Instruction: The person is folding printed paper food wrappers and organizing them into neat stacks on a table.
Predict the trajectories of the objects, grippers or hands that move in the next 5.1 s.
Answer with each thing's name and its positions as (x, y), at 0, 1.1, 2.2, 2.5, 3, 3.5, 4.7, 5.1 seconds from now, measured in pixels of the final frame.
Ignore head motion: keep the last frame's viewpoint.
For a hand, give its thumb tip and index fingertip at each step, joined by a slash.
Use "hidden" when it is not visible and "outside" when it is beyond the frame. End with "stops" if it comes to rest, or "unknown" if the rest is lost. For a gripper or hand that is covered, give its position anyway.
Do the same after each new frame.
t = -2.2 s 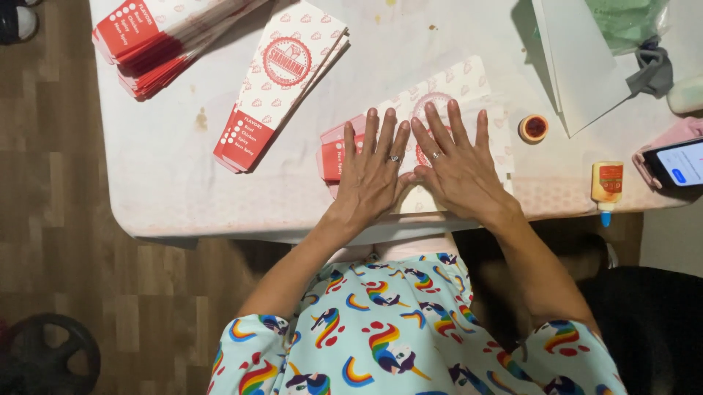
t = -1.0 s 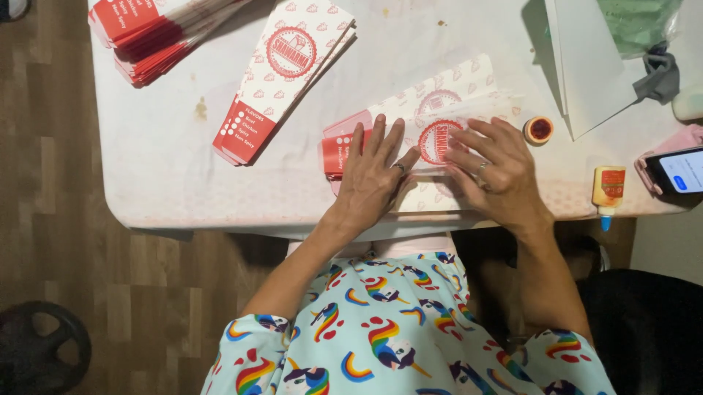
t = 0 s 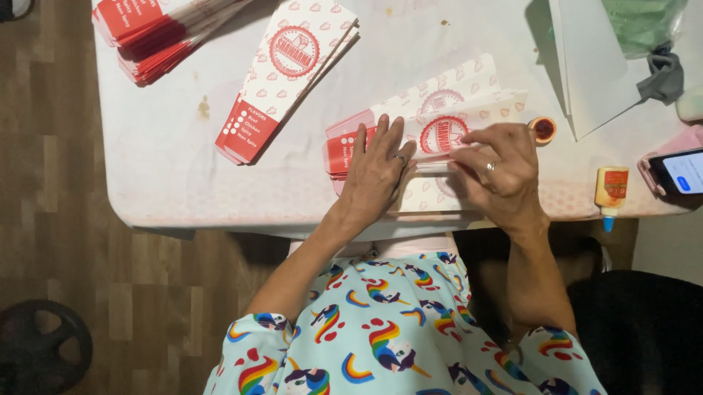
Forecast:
stack of thin red-and-white paper wrappers: (428, 140) (430, 140) (434, 141) (418, 134) (419, 140) (413, 137) stops
bunch of red-and-white shawarma wrappers: hidden hidden hidden hidden hidden hidden (365, 102) (398, 157)
left hand: (416, 162)/(414, 143) (411, 152)/(408, 148) (409, 183)/(424, 115) (386, 169)/(398, 103) (383, 169)/(402, 102) (420, 169)/(410, 118) (308, 145)/(286, 77) (338, 206)/(337, 126)
right hand: (452, 163)/(453, 156) (423, 177)/(421, 168) (449, 188)/(442, 97) (460, 170)/(421, 97) (454, 179)/(436, 100) (422, 157)/(426, 111) (508, 96)/(502, 74) (479, 140)/(481, 121)

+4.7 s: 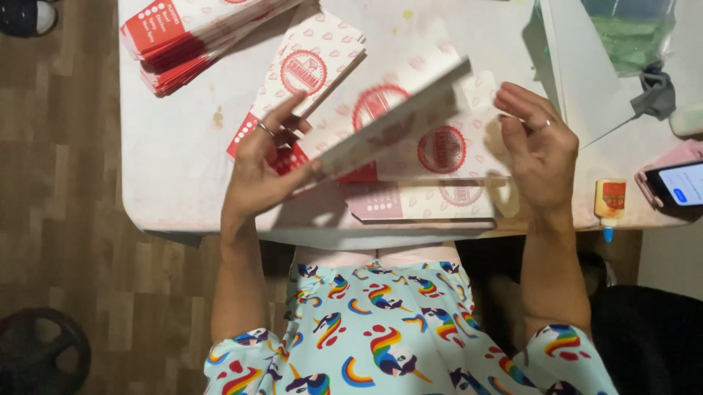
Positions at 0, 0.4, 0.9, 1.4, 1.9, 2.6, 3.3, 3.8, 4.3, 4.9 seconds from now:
bunch of red-and-white shawarma wrappers: (373, 118) (403, 171) (380, 187) (292, 189) (392, 199) (313, 199) (373, 208) (326, 206) (327, 210) (372, 210)
thin printed paper wrapper: hidden hidden (487, 159) (435, 147) (435, 147) hidden hidden hidden hidden hidden
thin printed paper wrapper: hidden hidden hidden hidden hidden (451, 165) (428, 134) (428, 134) hidden hidden
thin printed paper wrapper: hidden hidden hidden hidden hidden hidden hidden (449, 179) (430, 146) (430, 146)
left hand: (319, 158)/(301, 96) (345, 216)/(346, 141) (327, 231)/(323, 158) (240, 254)/(217, 189) (337, 244)/(333, 168) (267, 253)/(243, 186) (317, 251)/(308, 182) (280, 258)/(258, 187) (280, 266)/(256, 190) (315, 257)/(307, 184)
right hand: (507, 114)/(501, 95) (480, 156)/(482, 137) (500, 151)/(501, 140) (545, 133)/(533, 122) (471, 173)/(469, 164) (504, 150)/(512, 138) (444, 180)/(449, 175) (487, 160)/(498, 153) (527, 133)/(536, 129) (462, 182)/(458, 156)

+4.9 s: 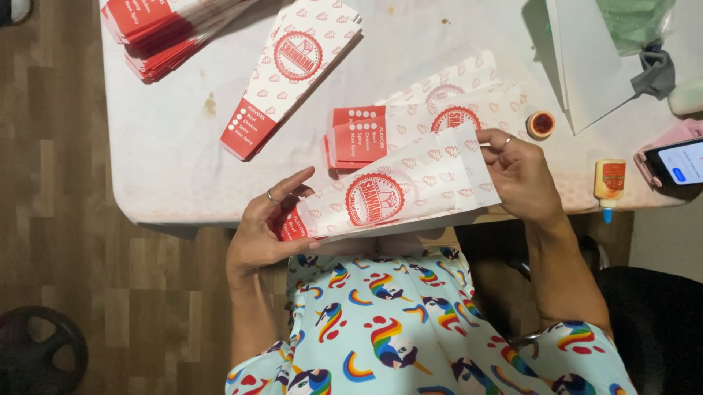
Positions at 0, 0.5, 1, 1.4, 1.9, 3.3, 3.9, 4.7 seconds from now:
stack of thin red-and-white paper wrappers: (426, 122) (426, 122) (426, 122) (426, 122) (426, 122) (426, 122) (426, 122) (441, 138)
bunch of red-and-white shawarma wrappers: (373, 197) (246, 200) (362, 205) (362, 206) (361, 204) (304, 196) (324, 160) (436, 137)
thin printed paper wrapper: (470, 168) (444, 135) (431, 126) (431, 126) (431, 126) hidden hidden hidden
thin printed paper wrapper: hidden hidden hidden (453, 181) (446, 181) (451, 156) (442, 129) hidden
left hand: (317, 247)/(307, 172) (207, 274)/(162, 209) (304, 256)/(291, 181) (307, 254)/(295, 181) (308, 248)/(297, 179) (261, 251)/(231, 181) (269, 227)/(243, 151) (396, 189)/(411, 94)
right hand: (464, 166)/(460, 140) (530, 119)/(526, 114) (450, 172)/(452, 162) (465, 168)/(461, 162) (452, 169)/(453, 163) (506, 141)/(510, 126) (530, 106)/(518, 110) (481, 172)/(511, 81)

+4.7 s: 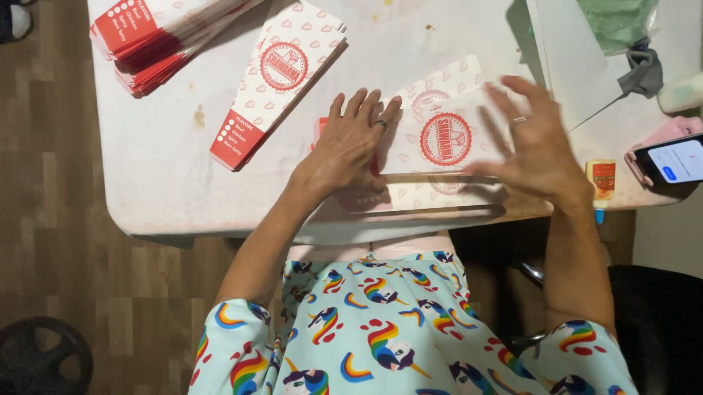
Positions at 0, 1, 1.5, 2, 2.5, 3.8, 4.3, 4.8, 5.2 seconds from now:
stack of thin red-and-white paper wrappers: (423, 142) (397, 138) (388, 129) stops
bunch of red-and-white shawarma wrappers: hidden hidden hidden (273, 82) (377, 147) (346, 189) (367, 190) (223, 196) (362, 201)
thin printed paper wrapper: hidden hidden hidden hidden hidden hidden (446, 160) (429, 133) (411, 125)
left hand: (385, 192)/(396, 99) (407, 166)/(402, 120) (297, 106)/(254, 62) (273, 111)/(226, 65) (333, 189)/(336, 127) (319, 235)/(308, 169) (340, 232)/(331, 167) (215, 242)/(175, 189) (335, 242)/(325, 174)
right hand: (467, 174)/(493, 83) (423, 156)/(419, 115) (451, 160)/(456, 105) (472, 144)/(474, 93) (434, 136)/(453, 105) (455, 151)/(454, 141) (448, 163)/(446, 150) (531, 122)/(519, 124) (430, 176)/(432, 163)

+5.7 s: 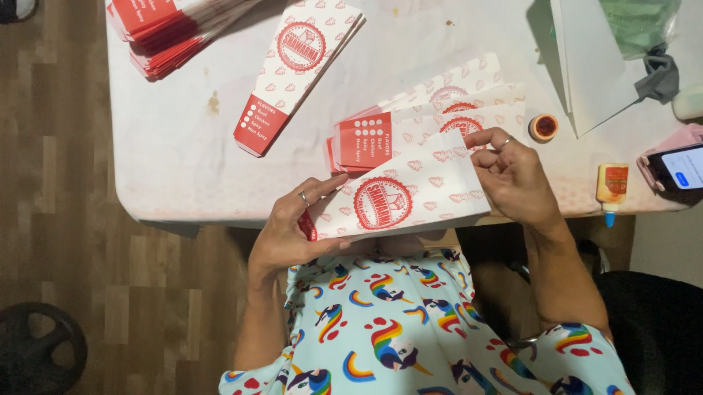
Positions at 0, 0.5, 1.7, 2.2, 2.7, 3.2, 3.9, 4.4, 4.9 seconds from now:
bunch of red-and-white shawarma wrappers: (384, 202) (235, 207) (347, 201) (296, 198) (387, 211) (371, 210) (310, 205) (347, 178) (425, 143)
thin printed paper wrapper: (464, 176) (444, 141) hidden hidden hidden hidden hidden hidden hidden
thin printed paper wrapper: hidden hidden (438, 164) (431, 134) (431, 134) (431, 134) hidden hidden hidden
thin printed paper wrapper: hidden hidden hidden hidden hidden (458, 178) (443, 157) (544, 147) outside
left hand: (353, 242)/(347, 175) (222, 256)/(183, 204) (317, 237)/(306, 179) (268, 246)/(243, 189) (355, 247)/(351, 181) (339, 249)/(329, 183) (286, 246)/(269, 191) (320, 221)/(309, 158) (415, 188)/(420, 120)
right hand: (465, 172)/(460, 147) (537, 125)/(539, 120) (482, 151)/(486, 141) (557, 121)/(549, 113) (455, 178)/(451, 174) (460, 168)/(470, 158) (538, 127)/(546, 120) (665, 135)/(672, 127) outside

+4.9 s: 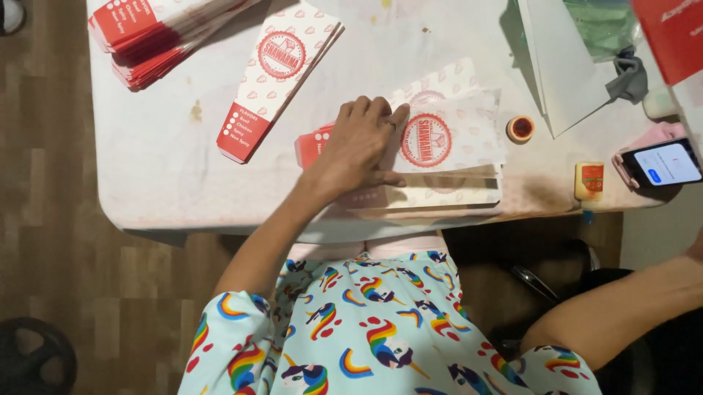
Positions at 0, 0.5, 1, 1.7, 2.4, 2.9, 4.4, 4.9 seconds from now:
stack of thin red-and-white paper wrappers: (417, 143) (417, 143) (417, 143) (417, 143) (417, 143) (404, 139) (407, 137) hidden
bunch of red-and-white shawarma wrappers: hidden hidden hidden hidden hidden hidden (325, 79) (378, 149)
thin printed paper wrapper: (679, 55) (607, 98) (428, 156) (278, 160) (430, 140) (420, 141) hidden hidden
left hand: (401, 185)/(403, 117) (415, 179)/(379, 73) (355, 161)/(367, 123) (237, 222)/(221, 175) (393, 195)/(394, 113) (374, 167)/(393, 108) (285, 130)/(262, 57) (332, 196)/(328, 122)
right hand: outside outside/(686, 136) (518, 131)/(536, 104) (521, 102)/(524, 87) (532, 110)/(526, 107) (449, 173)/(425, 106) (466, 94)/(459, 74) (458, 128)/(457, 114)

